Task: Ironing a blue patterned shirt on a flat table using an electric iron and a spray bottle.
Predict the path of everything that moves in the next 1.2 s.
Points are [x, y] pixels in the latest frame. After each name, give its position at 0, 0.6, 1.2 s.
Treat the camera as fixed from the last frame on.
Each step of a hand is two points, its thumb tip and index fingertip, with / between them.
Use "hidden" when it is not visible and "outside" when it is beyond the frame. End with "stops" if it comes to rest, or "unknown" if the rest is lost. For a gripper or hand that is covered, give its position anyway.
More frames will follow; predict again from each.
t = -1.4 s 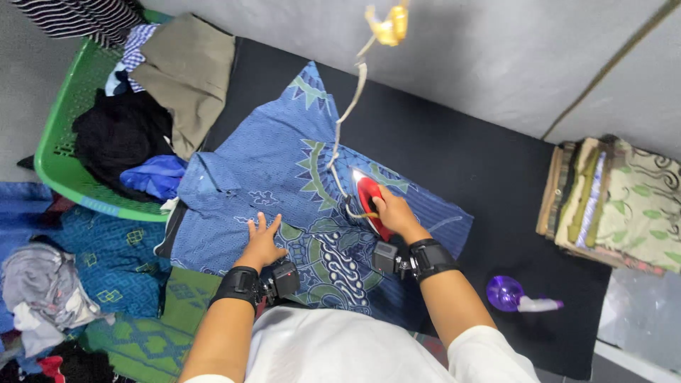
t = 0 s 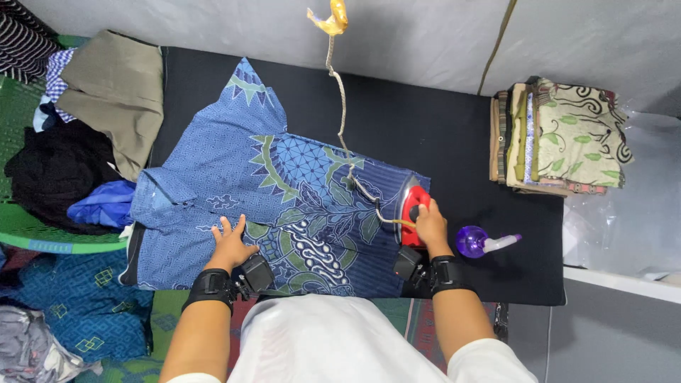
red electric iron: [413, 213] [386, 232] [320, 191]
right hand: [420, 205]/[422, 198] [396, 225]/[392, 214] [323, 184]/[320, 178]

